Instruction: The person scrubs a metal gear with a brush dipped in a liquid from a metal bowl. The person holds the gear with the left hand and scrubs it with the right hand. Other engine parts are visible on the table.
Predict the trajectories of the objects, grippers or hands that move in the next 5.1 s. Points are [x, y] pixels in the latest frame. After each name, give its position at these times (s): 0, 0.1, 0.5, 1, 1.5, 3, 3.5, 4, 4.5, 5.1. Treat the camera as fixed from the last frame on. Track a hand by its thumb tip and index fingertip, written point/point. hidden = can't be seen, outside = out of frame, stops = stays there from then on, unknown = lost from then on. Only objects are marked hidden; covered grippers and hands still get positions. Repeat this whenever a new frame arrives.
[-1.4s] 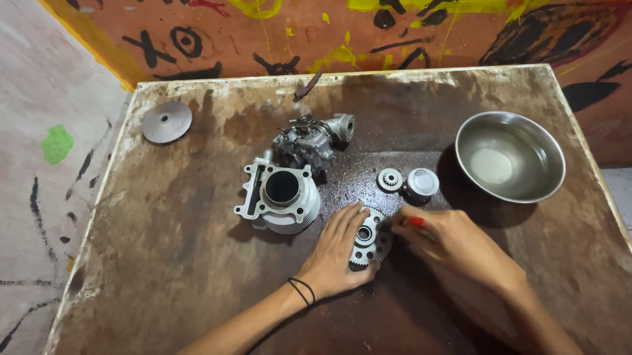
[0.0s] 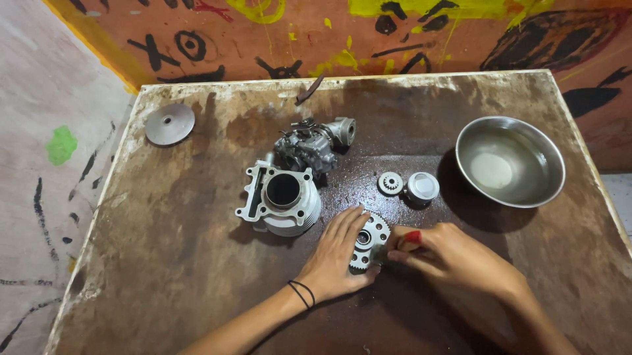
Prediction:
brush with red-tipped handle: [399, 244] [401, 237] [405, 224] [404, 231] [397, 250] [399, 245] [401, 227] [402, 237] stops
right hand: [400, 260]/[393, 247] [400, 258]/[394, 245] [405, 237]/[395, 218] [399, 253]/[395, 243] [401, 263]/[385, 242] [405, 261]/[393, 245] [401, 244]/[395, 226] [400, 260]/[393, 250] [401, 245]/[406, 230] [401, 248]/[397, 234]

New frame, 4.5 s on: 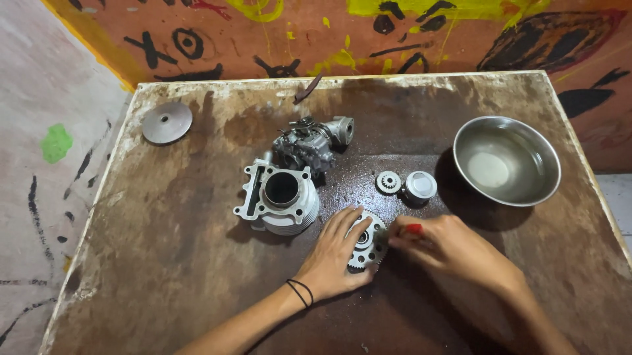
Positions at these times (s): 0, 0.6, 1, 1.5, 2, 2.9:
brush with red-tipped handle: [401, 233] [402, 234] [399, 237] [393, 247] [399, 225] [398, 226]
right hand: [399, 243]/[404, 228] [399, 246]/[395, 232] [397, 260]/[394, 249] [395, 260]/[388, 244] [397, 245]/[394, 230] [396, 245]/[391, 228]

